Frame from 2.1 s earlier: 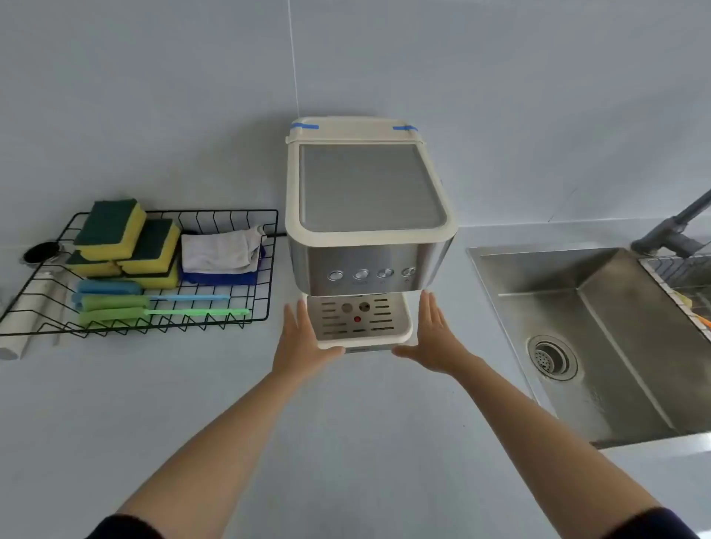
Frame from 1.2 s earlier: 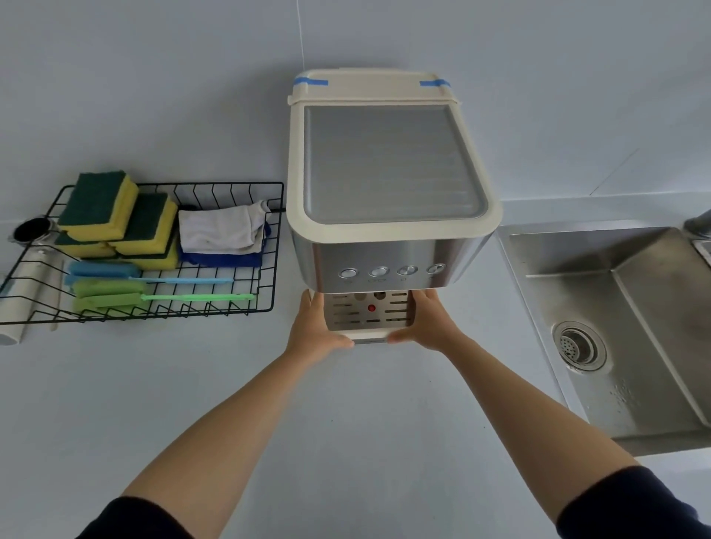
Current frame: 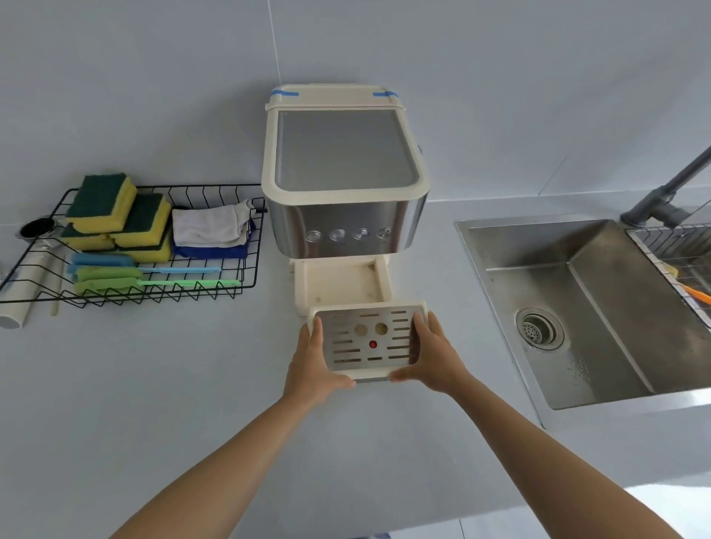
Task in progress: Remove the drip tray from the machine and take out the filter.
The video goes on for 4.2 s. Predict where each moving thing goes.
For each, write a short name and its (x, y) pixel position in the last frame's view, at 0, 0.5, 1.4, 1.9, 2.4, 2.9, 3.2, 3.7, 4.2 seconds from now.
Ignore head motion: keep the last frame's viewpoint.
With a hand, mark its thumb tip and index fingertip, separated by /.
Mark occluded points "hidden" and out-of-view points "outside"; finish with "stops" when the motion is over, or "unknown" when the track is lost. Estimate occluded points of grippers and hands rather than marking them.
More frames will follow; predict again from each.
cream drip tray with red float: (369, 342) (398, 402) (390, 437) (393, 442) stops
slotted metal filter plate: (369, 339) (399, 399) (391, 437) (392, 435) (393, 437) (408, 398) (437, 356) (443, 339) (439, 345)
left hand: (357, 379)/(318, 310) (388, 446)/(340, 368) (377, 479)/(335, 397) (391, 476)/(383, 414) (390, 479)/(386, 420) (405, 435)/(402, 385) (433, 383)/(426, 342) (438, 363)/(428, 332) (428, 365)/(427, 334)
right hand: (385, 375)/(401, 318) (420, 441)/(432, 370) (415, 481)/(425, 400) (406, 471)/(397, 417) (409, 477)/(402, 425) (425, 438)/(422, 391) (453, 387)/(449, 349) (458, 365)/(450, 336) (452, 369)/(442, 332)

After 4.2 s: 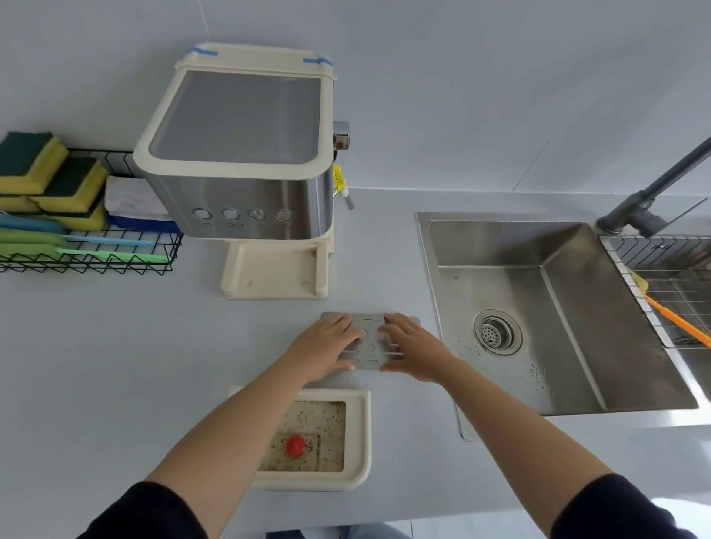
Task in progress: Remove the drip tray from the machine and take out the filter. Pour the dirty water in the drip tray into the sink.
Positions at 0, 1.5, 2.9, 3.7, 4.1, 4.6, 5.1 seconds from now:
cream drip tray with red float: (297, 438) (297, 430) (571, 344) (556, 329) (549, 314) (554, 319) (553, 323)
left hand: (354, 361)/(361, 329) (243, 489)/(242, 374) (558, 391)/(539, 300) (545, 341)/(517, 277) (559, 296)/(518, 260) (568, 272)/(510, 263) (563, 286)/(539, 289)
right hand: (379, 367)/(378, 327) (317, 485)/(374, 390) (614, 391)/(604, 317) (598, 368)/(586, 335) (586, 344)/(567, 348) (597, 334)/(560, 341) (585, 332)/(561, 347)

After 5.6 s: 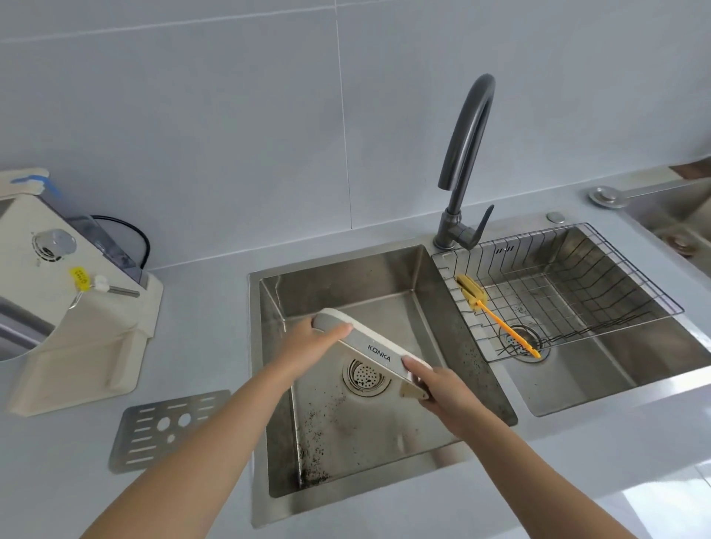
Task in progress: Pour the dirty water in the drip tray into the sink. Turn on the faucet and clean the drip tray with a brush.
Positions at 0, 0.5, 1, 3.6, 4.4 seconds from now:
cream drip tray with red float: (371, 356) (368, 365) (348, 341) (401, 296) (418, 294)
left hand: (349, 327)/(339, 329) (334, 333)/(326, 343) (297, 324)/(306, 334) (354, 297)/(358, 299) (369, 293)/(373, 289)
right hand: (400, 360)/(406, 383) (396, 361)/(406, 381) (375, 376)/(399, 318) (482, 223)/(477, 228) (500, 335)/(518, 338)

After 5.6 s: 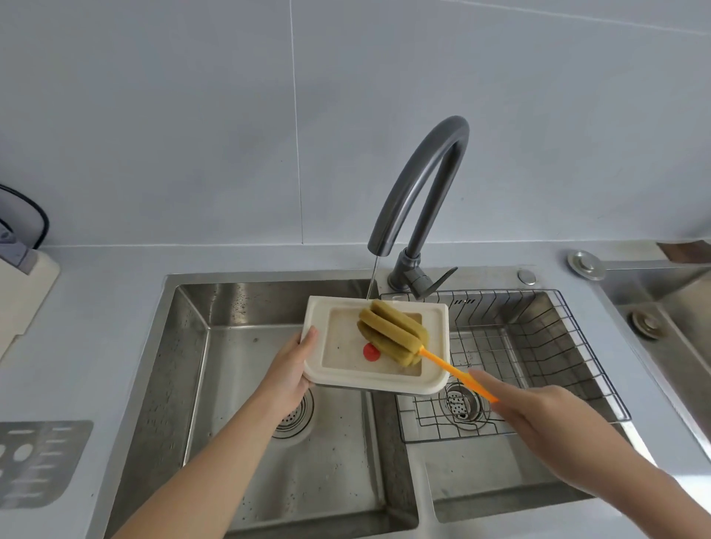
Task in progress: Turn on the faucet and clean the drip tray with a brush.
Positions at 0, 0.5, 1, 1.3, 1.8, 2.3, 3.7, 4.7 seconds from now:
cream drip tray with red float: (375, 345) (380, 322) (362, 313) (341, 313) (309, 313) (326, 303) (335, 299) (348, 315)
sponge brush with orange handle: (428, 355) (402, 322) (368, 334) (354, 336) (365, 307) (397, 314) (396, 350) (436, 344)
left hand: (316, 326)/(332, 326) (324, 300)/(333, 294) (308, 285)/(319, 281) (287, 283)/(295, 275) (259, 284)/(263, 275) (272, 280)/(278, 269) (306, 280)/(291, 247) (295, 295)/(303, 289)
right hand: (486, 392)/(456, 348) (464, 357)/(430, 314) (433, 354)/(393, 324) (444, 347)/(380, 322) (434, 323)/(399, 296) (479, 341)/(424, 303) (468, 372)/(415, 333) (513, 360)/(464, 319)

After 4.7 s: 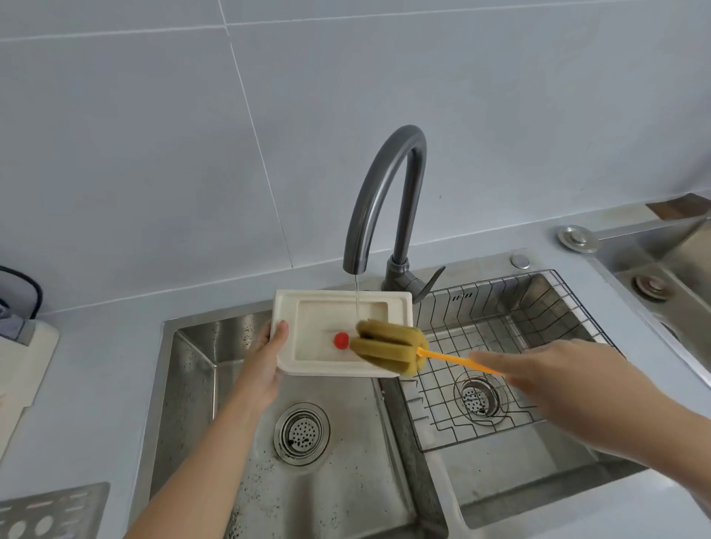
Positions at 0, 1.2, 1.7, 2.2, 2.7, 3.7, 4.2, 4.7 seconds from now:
cream drip tray with red float: (343, 333) (343, 318) (316, 332) (318, 340) (320, 336) (323, 338) (320, 338) (310, 352)
sponge brush with orange handle: (425, 353) (384, 347) (390, 325) (412, 370) (476, 362) (425, 399) stops
left hand: (287, 322)/(295, 314) (285, 303)/(289, 291) (260, 321)/(265, 313) (262, 330)/(265, 320) (259, 334)/(266, 327) (260, 336)/(269, 331) (258, 335)/(267, 332) (245, 347)/(258, 343)
right hand: (507, 354)/(451, 322) (476, 353)/(407, 330) (480, 337)/(419, 305) (486, 364)/(452, 349) (521, 394)/(514, 404) (409, 292)/(431, 270) (393, 284)/(428, 264) (352, 402)/(356, 295)

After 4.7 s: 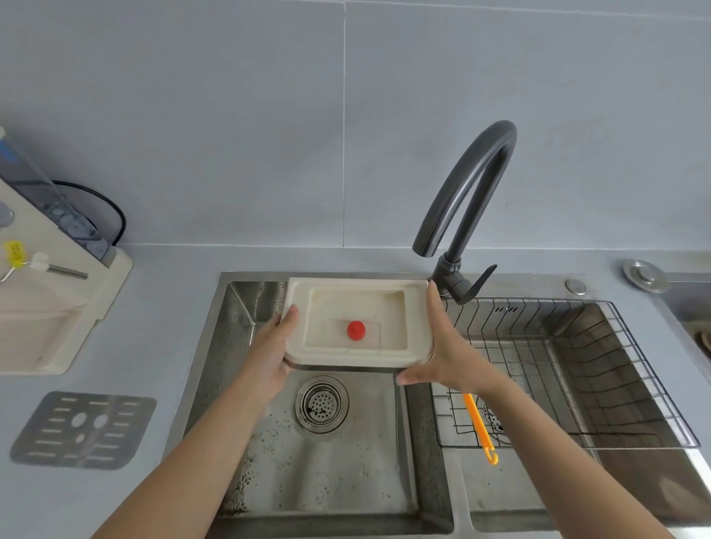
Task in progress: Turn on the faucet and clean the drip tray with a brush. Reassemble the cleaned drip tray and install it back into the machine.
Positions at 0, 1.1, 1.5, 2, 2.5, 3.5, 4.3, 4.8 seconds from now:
cream drip tray with red float: (357, 325) (335, 366) (335, 360) (347, 338) (340, 373) (327, 400) (209, 427) (35, 449)
left hand: (298, 306)/(309, 306) (301, 378)/(292, 332) (304, 326)/(291, 340) (317, 306)/(291, 336) (308, 342)/(284, 366) (289, 381)/(272, 392) (167, 502)/(137, 420) outside
right hand: (390, 379)/(410, 281) (378, 407)/(366, 358) (374, 364)/(372, 380) (391, 321)/(386, 351) (382, 353)/(381, 386) (367, 371)/(376, 403) (261, 456)/(256, 365) (76, 489)/(90, 412)

